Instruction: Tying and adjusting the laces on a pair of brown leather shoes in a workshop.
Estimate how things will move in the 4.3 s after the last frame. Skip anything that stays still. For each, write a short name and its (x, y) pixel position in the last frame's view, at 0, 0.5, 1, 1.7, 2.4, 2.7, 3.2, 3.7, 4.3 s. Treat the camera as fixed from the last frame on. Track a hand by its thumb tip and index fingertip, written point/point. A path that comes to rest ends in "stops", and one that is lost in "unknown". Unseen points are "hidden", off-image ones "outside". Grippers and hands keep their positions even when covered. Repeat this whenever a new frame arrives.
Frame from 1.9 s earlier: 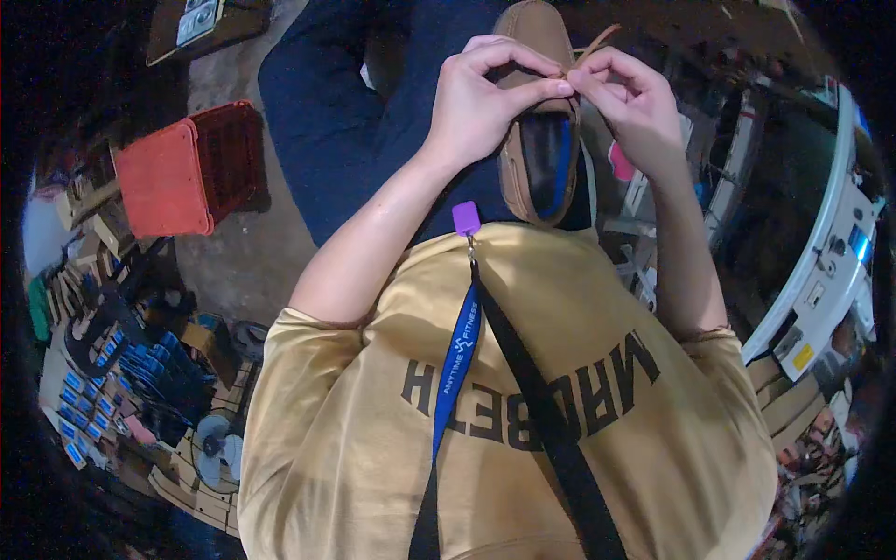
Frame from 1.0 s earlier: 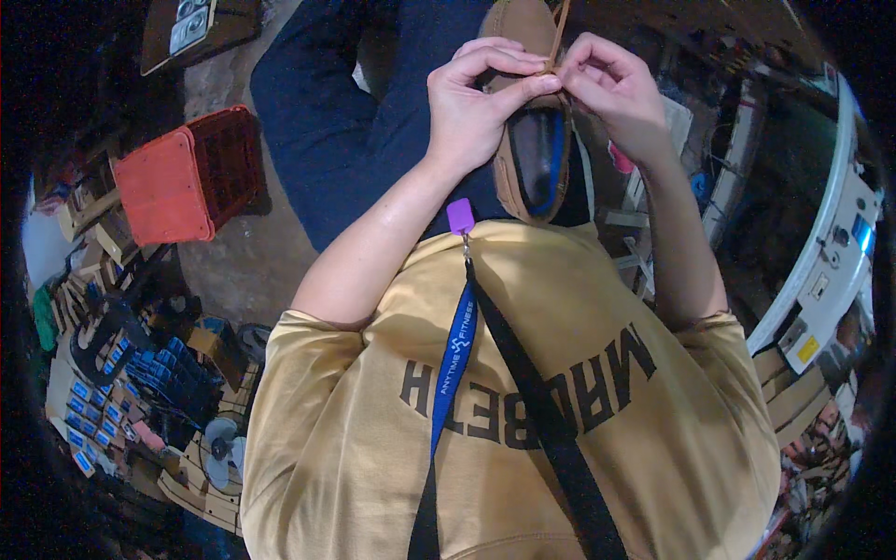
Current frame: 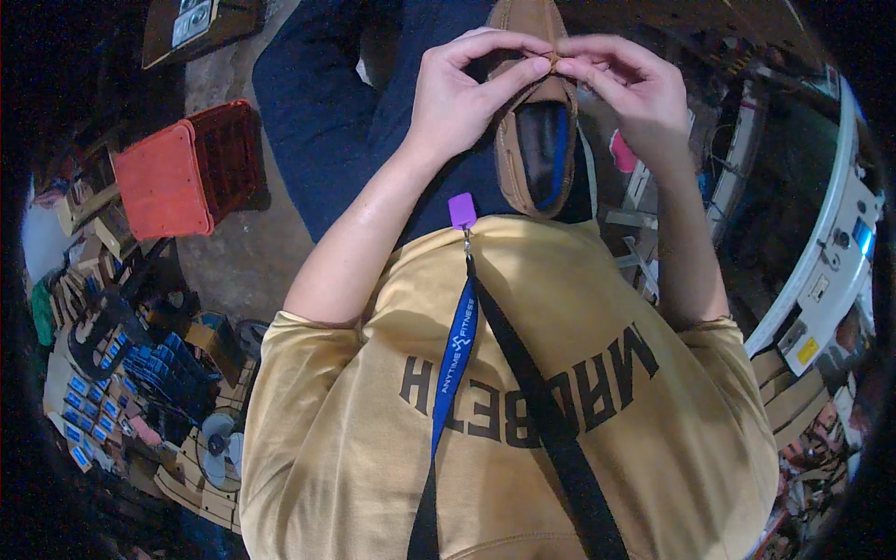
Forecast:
left hand: (541, 67)/(542, 48) (522, 47)/(503, 15) (282, 54)/(262, 44) (523, 42)/(522, 19) (526, 56)/(521, 34) (511, 57)/(510, 43) (542, 64)/(544, 42) (523, 62)/(527, 53) (553, 78)/(556, 50)
right hand: (568, 66)/(562, 40) (539, 74)/(537, 40) (548, 72)/(551, 41) (548, 69)/(552, 33) (544, 71)/(542, 33) (552, 68)/(545, 39) (550, 66)/(553, 24) (548, 71)/(544, 42) (573, 36)/(576, 4)

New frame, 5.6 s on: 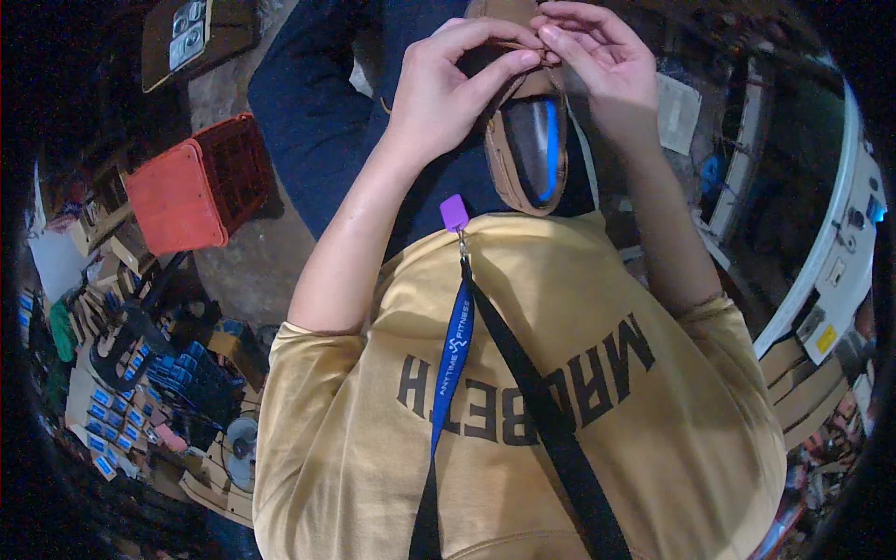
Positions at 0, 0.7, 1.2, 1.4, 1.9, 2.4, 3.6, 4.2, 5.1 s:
left hand: (534, 61)/(531, 38) (536, 69)/(531, 41) (535, 75)/(532, 47) (524, 74)/(508, 14) (477, 54)/(475, 42) (231, 57)/(236, 50) (516, 42)/(530, 8) (496, 34)/outside (496, 43)/outside
right hand: (550, 29)/(549, 3) (543, 16)/outside (538, 13)/outside (559, 70)/(564, 21) (529, 55)/(527, 38) (533, 49)/(534, 47) (538, 52)/(538, 36) (533, 31)/(527, 18) (539, 29)/outside

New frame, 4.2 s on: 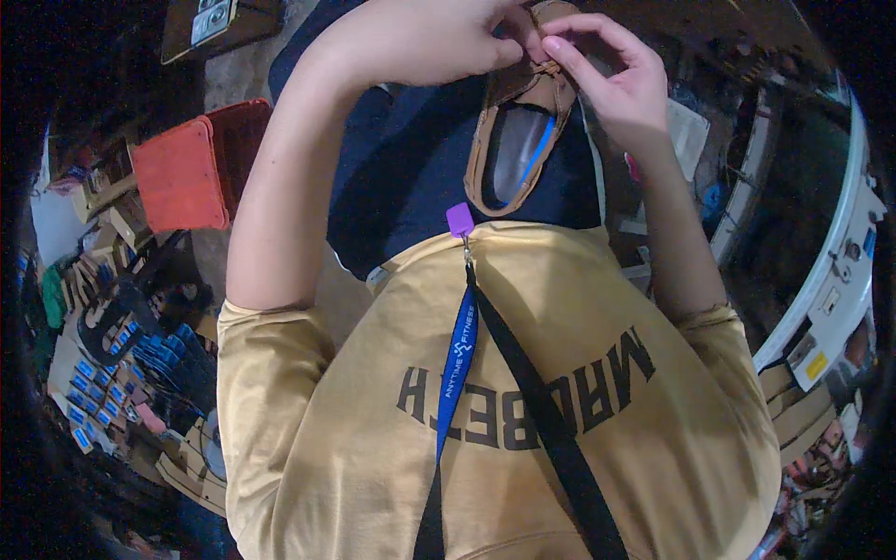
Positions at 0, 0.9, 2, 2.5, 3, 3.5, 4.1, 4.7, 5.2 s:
left hand: (518, 41)/outside (518, 50)/outside (536, 38)/(536, 19) (529, 37)/(522, 20) (529, 35)/(528, 21) (530, 31)/(535, 23) (534, 32)/(541, 25) stops
right hand: (551, 44)/(547, 30) (557, 42)/(557, 11) (562, 22)/(557, 10) (558, 24)/(544, 7) (558, 34)/(551, 27) (561, 51)/(550, 40) (558, 50)/(549, 38) (563, 48)/(557, 35) (561, 47)/(562, 36)

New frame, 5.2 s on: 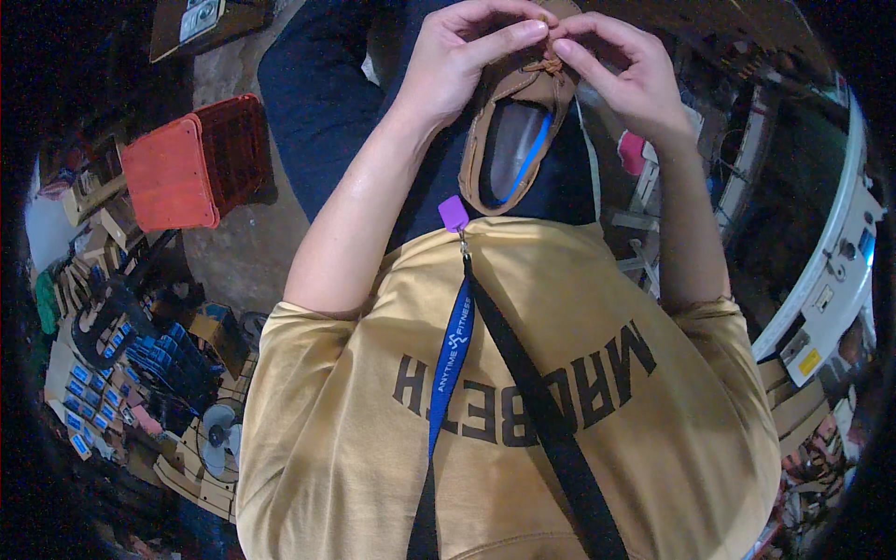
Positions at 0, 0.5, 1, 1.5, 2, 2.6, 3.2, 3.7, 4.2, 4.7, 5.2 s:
left hand: (531, 26)/(544, 20) (538, 24)/(546, 14) (540, 16)/(545, 8) (540, 22)/(548, 16) (543, 27)/(549, 22) (546, 29)/(547, 23) (544, 21)/(547, 15) (544, 23)/(548, 14) (542, 24)/(546, 10) (550, 53)/(541, 10) (523, 29)/(516, 13)
right hand: (558, 44)/(559, 33) (556, 39)/(563, 35) (563, 39)/(568, 27) (568, 39)/(564, 31) (567, 45)/(567, 34) (576, 62)/(568, 47) (510, 122)/(494, 101) (571, 55)/(567, 42) (558, 54)/(563, 48) (569, 62)/(570, 54) (556, 61)/(562, 51)

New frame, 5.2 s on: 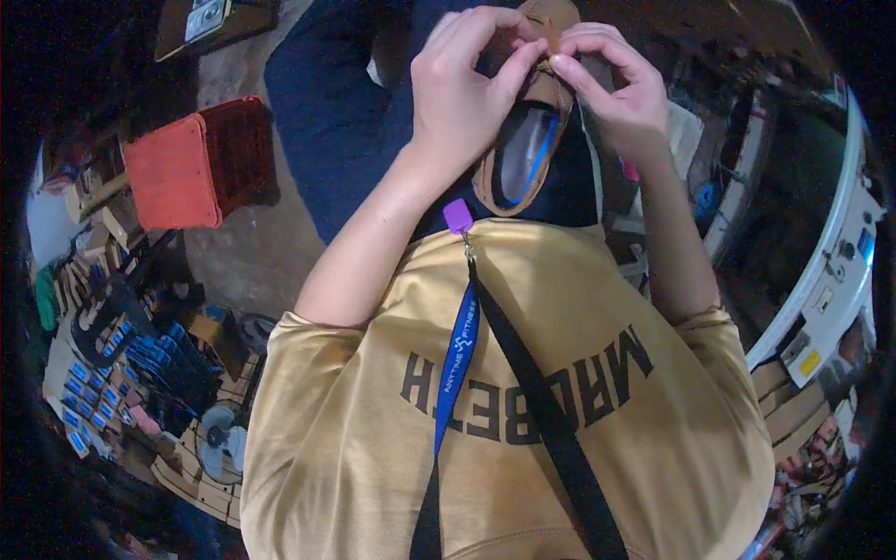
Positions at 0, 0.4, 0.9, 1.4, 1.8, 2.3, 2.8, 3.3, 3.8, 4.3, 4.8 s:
left hand: (524, 33)/(518, 17) (537, 42)/(521, 25) (533, 38)/(508, 12) (545, 44)/(532, 7) (540, 36)/(524, 0) (546, 48)/(536, 10) (538, 48)/(527, 21) (557, 52)/(546, 14) (559, 52)/(550, 18) (545, 49)/(540, 23) (555, 40)/(546, 6)
right hand: (557, 65)/(562, 55) (553, 53)/(560, 39) (550, 54)/(560, 37) (571, 52)/(566, 37) (576, 57)/(570, 43) (576, 58)/(571, 43) (568, 60)/(567, 40) (562, 61)/(564, 43) (573, 68)/(572, 49) (570, 62)/(570, 43) (566, 61)/(566, 42)

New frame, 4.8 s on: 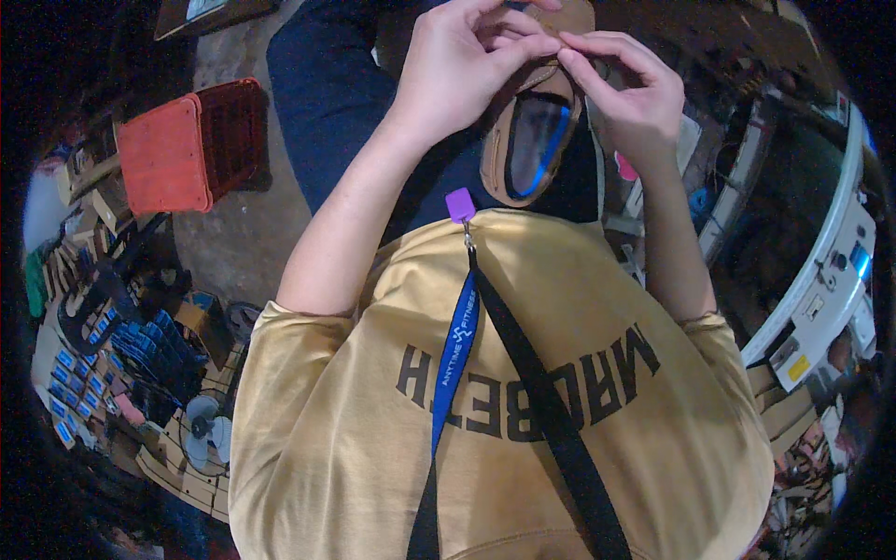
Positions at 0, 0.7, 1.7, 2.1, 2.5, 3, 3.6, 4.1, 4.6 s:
left hand: (558, 35)/(552, 1) (551, 41)/(544, 6) (548, 37)/(543, 0) (549, 41)/(546, 9) (563, 39)/(562, 6) (550, 36)/(544, 10) (545, 34)/(537, 9) (538, 35)/(531, 17) (551, 34)/(549, 5)

